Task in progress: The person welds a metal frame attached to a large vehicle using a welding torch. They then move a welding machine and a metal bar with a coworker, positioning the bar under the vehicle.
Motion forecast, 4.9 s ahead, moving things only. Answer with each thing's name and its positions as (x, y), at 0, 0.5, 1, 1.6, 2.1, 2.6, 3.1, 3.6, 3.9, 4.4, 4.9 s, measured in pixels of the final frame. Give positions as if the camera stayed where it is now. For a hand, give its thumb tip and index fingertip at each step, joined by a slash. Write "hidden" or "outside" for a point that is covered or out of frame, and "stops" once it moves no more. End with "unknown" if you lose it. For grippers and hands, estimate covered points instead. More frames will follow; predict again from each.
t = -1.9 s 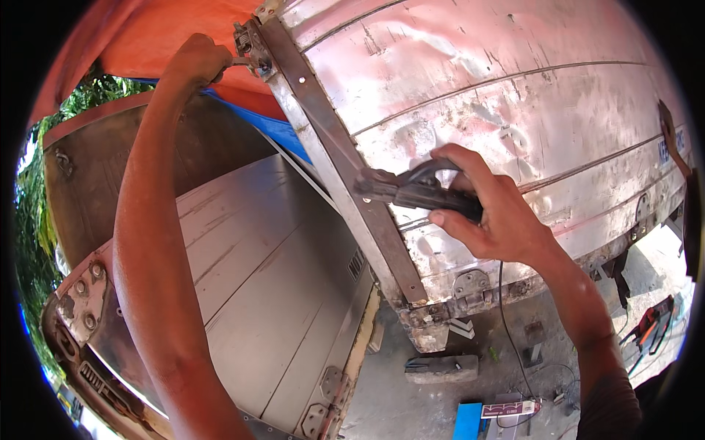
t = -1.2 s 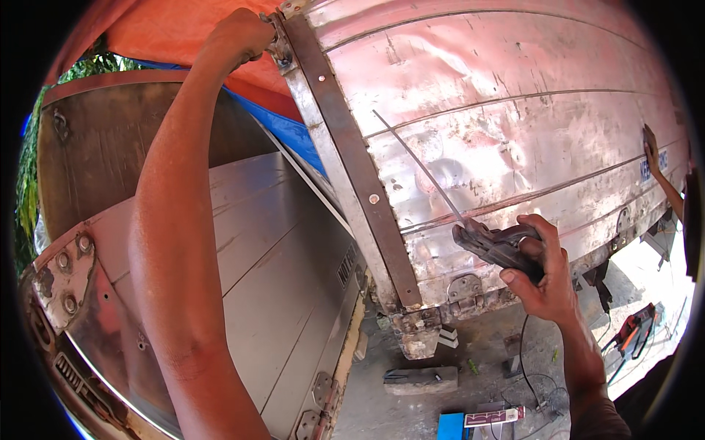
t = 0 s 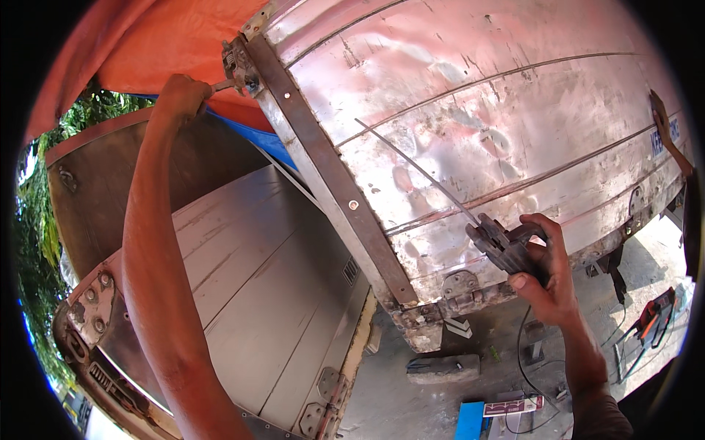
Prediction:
black welding electrode holder with rod: (507, 249) (500, 294) (503, 299) (534, 344) (489, 423) outside outside outside (541, 432) (561, 424) (567, 428)
black sunglasses: hidden hidden hidden hidden hidden hidden hidden hidden hidden (649, 383) (565, 423)
left hand: (205, 89)/(198, 104) (202, 88)/(191, 106) (203, 102)/(193, 112) outside outside outside outside outside outside (626, 412)/(631, 402) (534, 437)/(535, 438)
right hand: (513, 274)/(528, 212) (513, 313)/(511, 260) (517, 320)/(512, 270) (545, 357)/(542, 320) (498, 431)/(497, 413) outside/(481, 439) outside outside outside/(544, 438) (556, 435)/(552, 439) (562, 436)/outside

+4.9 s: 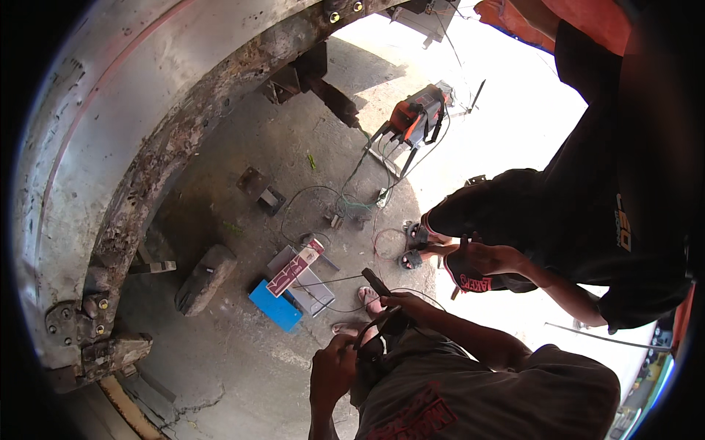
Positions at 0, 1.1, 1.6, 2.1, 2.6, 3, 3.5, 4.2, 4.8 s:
black welding electrode holder with rod: (379, 287) (313, 332) (286, 318) (262, 311) (264, 311) (265, 313) (271, 315) (284, 318) (267, 337)
black sunglasses: (377, 330) (332, 384) (282, 417) hidden hidden hidden hidden hidden hidden
left hand: (350, 348)/(352, 342) (329, 393)/(331, 391) (290, 426)/(282, 427) unknown
right hand: (382, 300)/(383, 307) (330, 356)/(337, 347) (307, 348)/(295, 333) (287, 338)/(272, 322) (288, 339)/(277, 323) (288, 340)/(276, 326) (296, 341)/(274, 322) (314, 342)/(295, 326) (290, 366)/(276, 345)

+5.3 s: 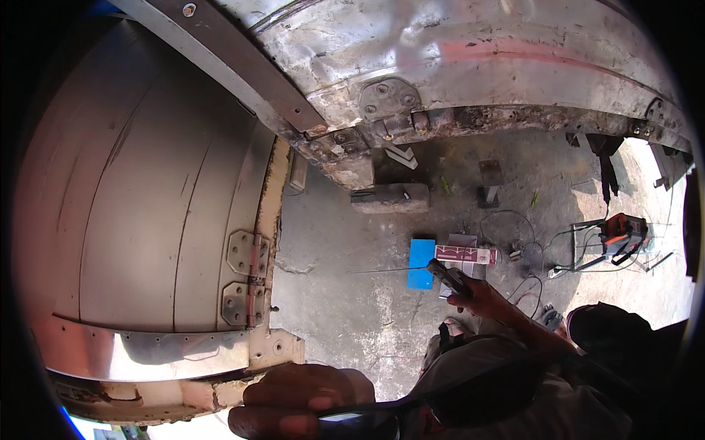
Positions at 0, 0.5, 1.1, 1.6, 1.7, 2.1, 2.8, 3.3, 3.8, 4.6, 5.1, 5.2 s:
black welding electrode holder with rod: (451, 279) (458, 271) (473, 258) (478, 274) (476, 278) (473, 307) (471, 323) (463, 326) (457, 324) (456, 311) (411, 251) (410, 244)
black sunglasses: (413, 407) (488, 427) (562, 389) (494, 411) (466, 420) outside outside outside outside hidden hidden hidden
left hand: outside/(294, 424) outside outside outside outside outside outside outside outside outside outside outside
right hand: (449, 300)/(449, 280) (465, 288)/(467, 291) (482, 275)/(479, 270) (485, 291)/(484, 285) (485, 295)/(484, 291) (478, 323)/(475, 323) (470, 344)/(473, 339) (458, 348)/(464, 340) (457, 346)/(462, 337) (458, 336)/(464, 321) (424, 277)/(435, 248) (423, 269)/(434, 239)

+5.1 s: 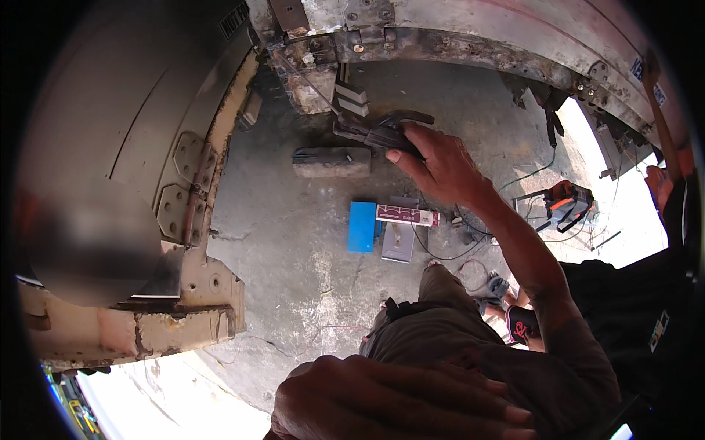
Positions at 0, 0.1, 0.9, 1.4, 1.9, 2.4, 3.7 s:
black welding electrode holder with rod: (380, 134) (380, 127) (371, 114) stops
left hand: outside outside (207, 360)/(369, 298) (167, 352)/(226, 294) (180, 337)/(235, 291) (234, 321)/(280, 287) (353, 339)/(350, 344)
right hand: (394, 159)/(403, 136) (393, 149)/(402, 127) (383, 138)/(400, 121) (379, 140)/(393, 121) (384, 140)/(399, 125) (386, 140)/(398, 118) (382, 141)/(393, 113)

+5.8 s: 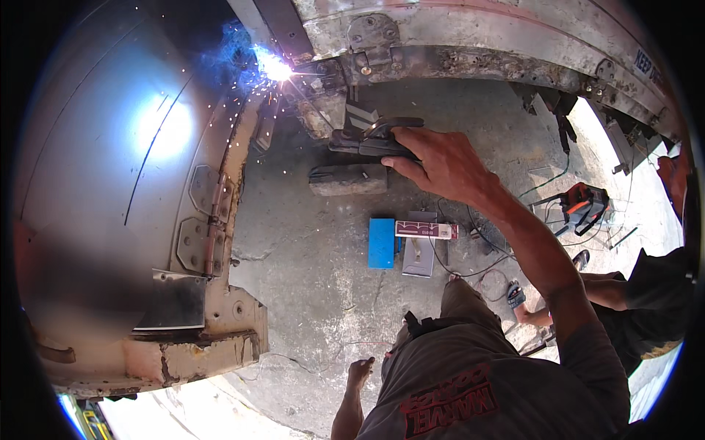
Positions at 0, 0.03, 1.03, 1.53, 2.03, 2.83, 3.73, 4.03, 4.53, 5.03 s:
black welding electrode holder with rod: (376, 143) (375, 142) (375, 138) (374, 138) (372, 157) (377, 141) stops

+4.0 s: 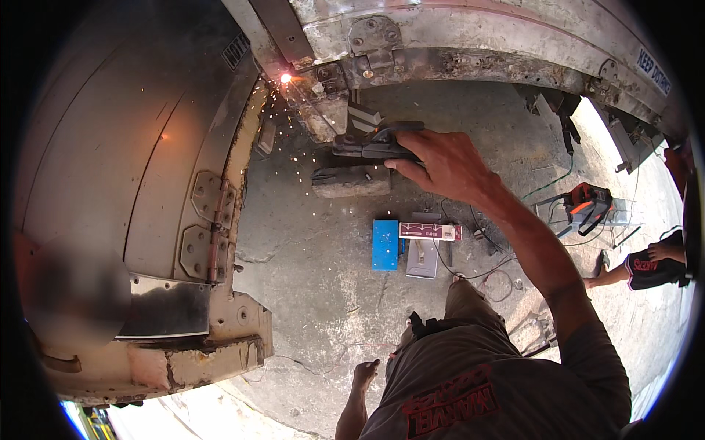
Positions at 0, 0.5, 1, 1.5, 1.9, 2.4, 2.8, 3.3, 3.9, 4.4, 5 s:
black welding electrode holder with rod: (378, 146) (382, 149) (381, 145) (381, 144) (378, 169) (388, 262) (422, 156) hidden hidden hidden hidden
left hand: (379, 359)/(377, 366) (378, 357)/(377, 363) (378, 357)/(377, 364) (378, 357)/(377, 365) (378, 358)/(378, 366) (381, 341)/(380, 348) (380, 290)/(378, 291) (282, 234)/(271, 229) unknown
right hand: (394, 168)/(400, 142) (399, 170)/(405, 146) (397, 165)/(405, 141) (397, 164)/(403, 137) (397, 190)/(405, 168) (400, 276)/(399, 253) (449, 181)/(435, 165) unknown

